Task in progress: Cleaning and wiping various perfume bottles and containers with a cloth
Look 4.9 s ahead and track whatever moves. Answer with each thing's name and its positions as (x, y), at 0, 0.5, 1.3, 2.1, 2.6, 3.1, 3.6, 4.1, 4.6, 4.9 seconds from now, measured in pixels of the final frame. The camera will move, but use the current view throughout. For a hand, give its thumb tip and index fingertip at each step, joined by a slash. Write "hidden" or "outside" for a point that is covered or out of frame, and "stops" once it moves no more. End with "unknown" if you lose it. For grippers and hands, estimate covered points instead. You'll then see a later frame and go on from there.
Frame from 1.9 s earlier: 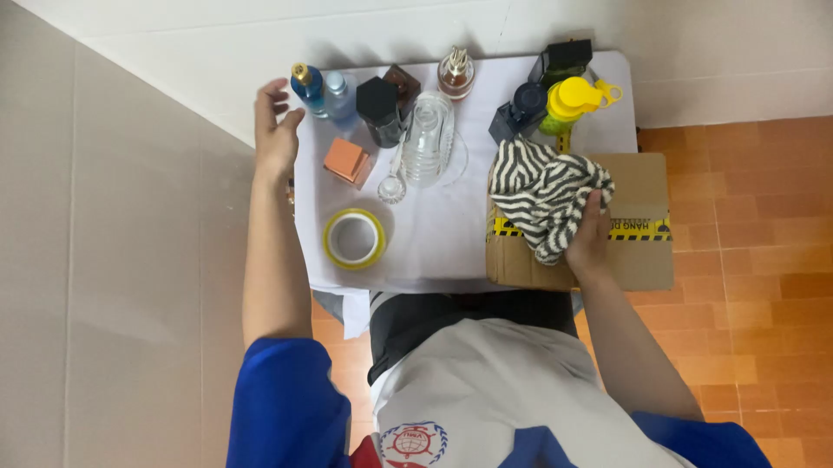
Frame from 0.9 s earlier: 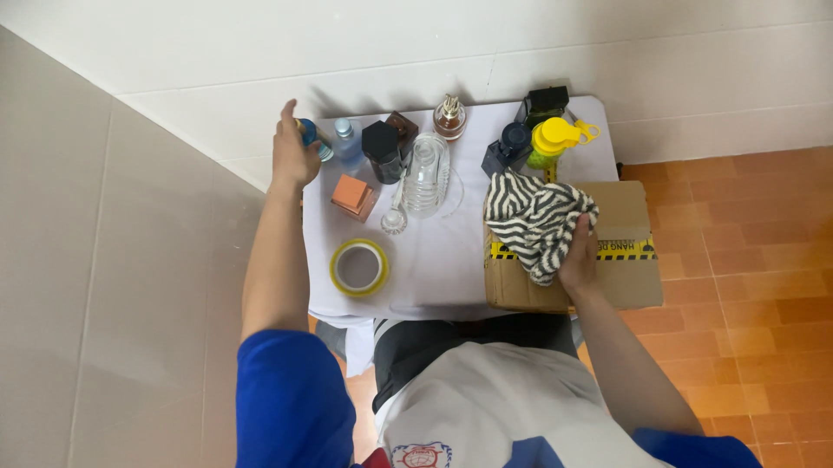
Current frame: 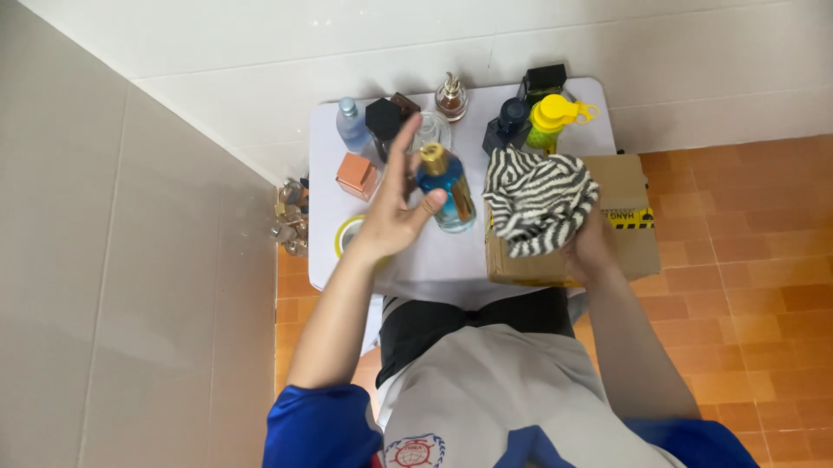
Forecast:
blue perfume bottle with gold cap: (445, 190) (490, 207) (500, 190) (501, 200) (490, 195) (488, 196) (489, 180) (497, 182) (494, 180) (488, 175)
black and white striped cloth: (538, 199) (546, 189) (523, 210) (534, 197) (517, 210) (510, 207) (511, 196) stops
left hand: (448, 192)/(415, 113) (498, 207)/(474, 149) (513, 195)/(489, 166) (516, 205)/(491, 176) (503, 197)/(482, 173) (501, 197)/(483, 174) (492, 182)/(482, 149) (501, 186)/(489, 148) (497, 180)/(492, 153) (484, 174)/(485, 151)
right hand: (594, 192)/(562, 197) (585, 197)/(547, 171) (520, 235)/(498, 209) (551, 198)/(533, 185) (532, 222)/(516, 199) (509, 221)/(498, 188) (503, 202)/(499, 178) (505, 205)/(497, 172) (498, 199)/(498, 159) (497, 196)/(498, 167)

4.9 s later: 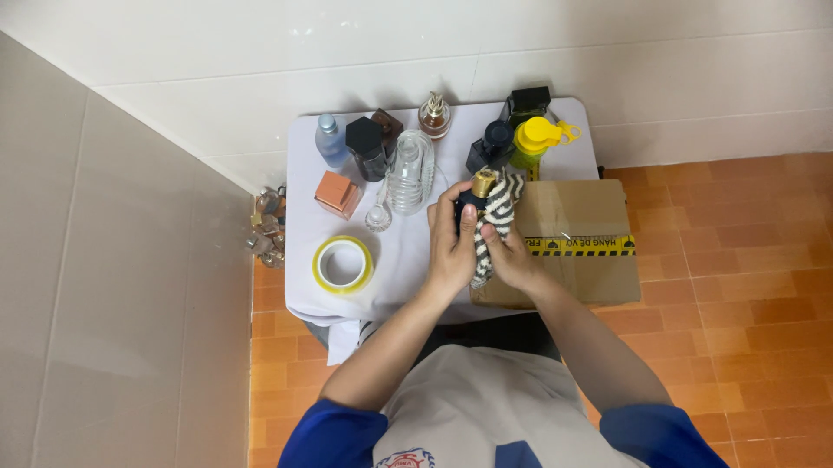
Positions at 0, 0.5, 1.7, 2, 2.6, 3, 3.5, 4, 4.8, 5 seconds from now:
blue perfume bottle with gold cap: (472, 205) (488, 207) (495, 208) (480, 207) (460, 219) (468, 213) stops
black and white striped cloth: (500, 217) (512, 222) (519, 217) (507, 215) (490, 221) (496, 217) stops
left hand: (468, 206)/(470, 181) (482, 209)/(485, 179) (483, 206)/(485, 179) (459, 205)/(462, 182) (453, 217)/(447, 191) (472, 215)/(459, 186) (467, 210)/(458, 184) (463, 214)/(466, 188) (482, 221)/(466, 191) (471, 218)/(463, 192)
right hand: (482, 223)/(482, 192) (491, 232)/(485, 194) (506, 209)/(487, 206) (491, 215)/(478, 216) (472, 222)/(466, 244) (476, 234)/(469, 229) (479, 230)/(473, 207) (478, 230)/(469, 221) (492, 224)/(481, 218) (485, 230)/(474, 218)

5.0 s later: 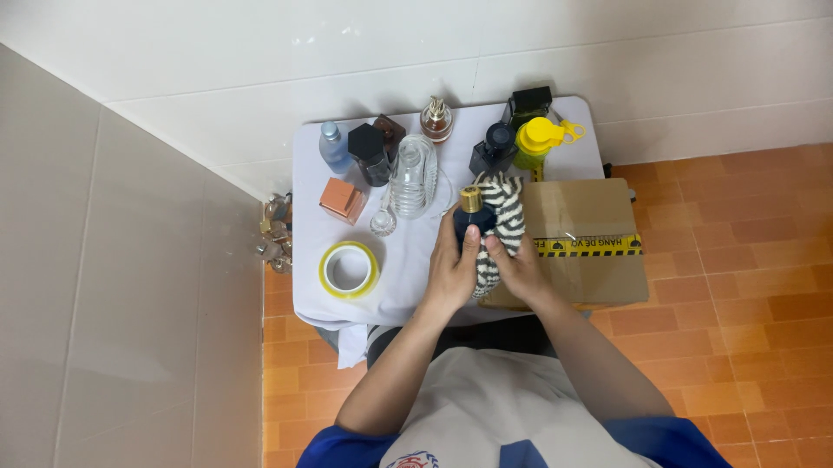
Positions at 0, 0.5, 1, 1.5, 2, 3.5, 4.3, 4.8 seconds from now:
black and white striped cloth: (504, 224) (501, 224) (500, 224) (502, 228) (496, 229) (505, 230) (494, 238) (490, 241)
left hand: (473, 222)/(465, 196) (465, 225)/(465, 206) (462, 231)/(465, 211) (454, 226)/(469, 203) (455, 230)/(462, 206) (461, 231)/(473, 213) (452, 224)/(474, 209) (458, 227)/(474, 227)
right hand: (489, 233)/(477, 221) (494, 221)/(482, 222) (473, 238)/(473, 224) (478, 241)/(475, 229) (470, 254)/(468, 235) (497, 223)/(500, 253) (494, 238)/(489, 254) (483, 241)/(485, 249)

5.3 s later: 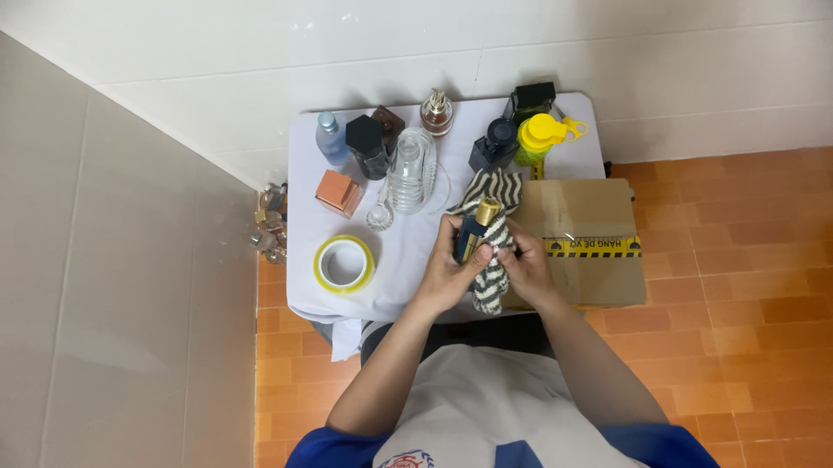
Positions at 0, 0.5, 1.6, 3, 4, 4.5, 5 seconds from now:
blue perfume bottle with gold cap: (474, 231) (471, 217) (456, 233) (457, 246) (468, 241) (465, 230) (467, 234)
left hand: (493, 243)/(477, 232) (462, 222)/(475, 220) (438, 223)/(463, 212) (440, 223)/(464, 220) (459, 221)/(472, 207) (463, 224)/(471, 205) (490, 239)/(472, 205)
right hand: (494, 246)/(480, 239) (473, 254)/(478, 241) (477, 237)/(482, 242) (478, 245)/(480, 253) (489, 225)/(488, 254) (470, 249)/(475, 241) (466, 273)/(473, 244)

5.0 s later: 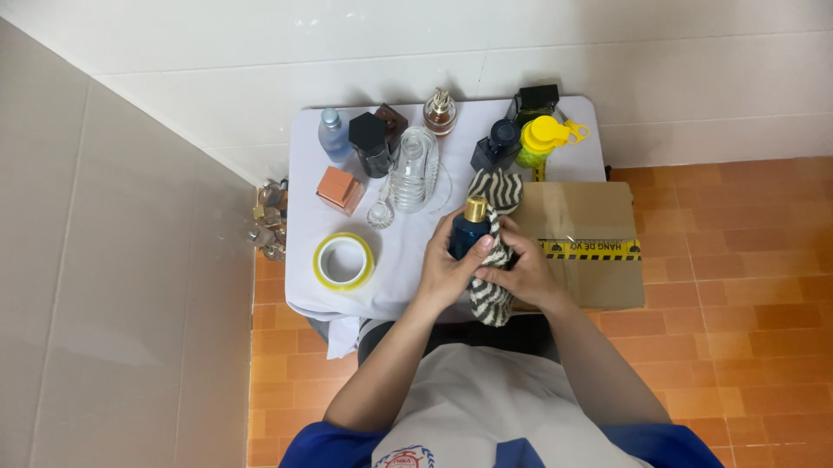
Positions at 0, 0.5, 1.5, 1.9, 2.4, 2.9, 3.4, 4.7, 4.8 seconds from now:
blue perfume bottle with gold cap: (470, 233) (462, 224) (488, 233) (477, 235) (479, 230) (479, 234) (475, 240) stops
left hand: (493, 239)/(475, 204) (472, 226)/(453, 191) (465, 226)/(481, 205) (483, 235)/(475, 210) (459, 229)/(477, 209) (453, 228)/(473, 208) (476, 234)/(472, 211) (484, 238)/(469, 217) (486, 240)/(470, 216)
right hand: (468, 272)/(475, 244) (473, 256)/(478, 240) (474, 266)/(481, 239) (503, 231)/(505, 266) (471, 253)/(483, 251) (475, 265)/(481, 244) (488, 234)/(501, 270) stops

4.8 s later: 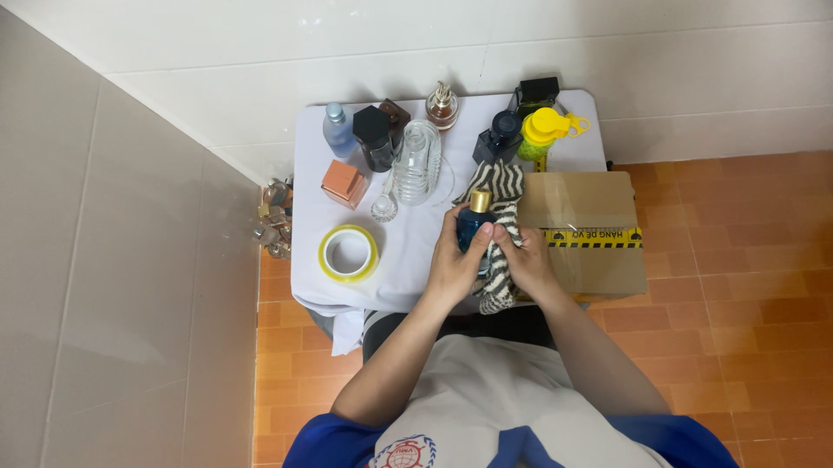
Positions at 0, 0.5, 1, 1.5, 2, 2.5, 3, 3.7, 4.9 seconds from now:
blue perfume bottle with gold cap: (475, 227) (472, 226) (475, 229) (473, 225) (439, 211) (334, 117) (284, 95) (308, 108) hidden
left hand: (489, 224)/(473, 203) (481, 221)/(473, 204) (478, 218)/(477, 205) (482, 220)/(474, 202) (462, 216)/(427, 184) (361, 111)/(305, 84) (299, 91)/(256, 60) (325, 110)/(302, 98) (340, 139)/(350, 96)
right hand: (492, 223)/(509, 258) (479, 235)/(492, 250) (476, 238)/(492, 247) (483, 232)/(493, 248) (511, 208)/(519, 241) (513, 218)/(517, 244) stops

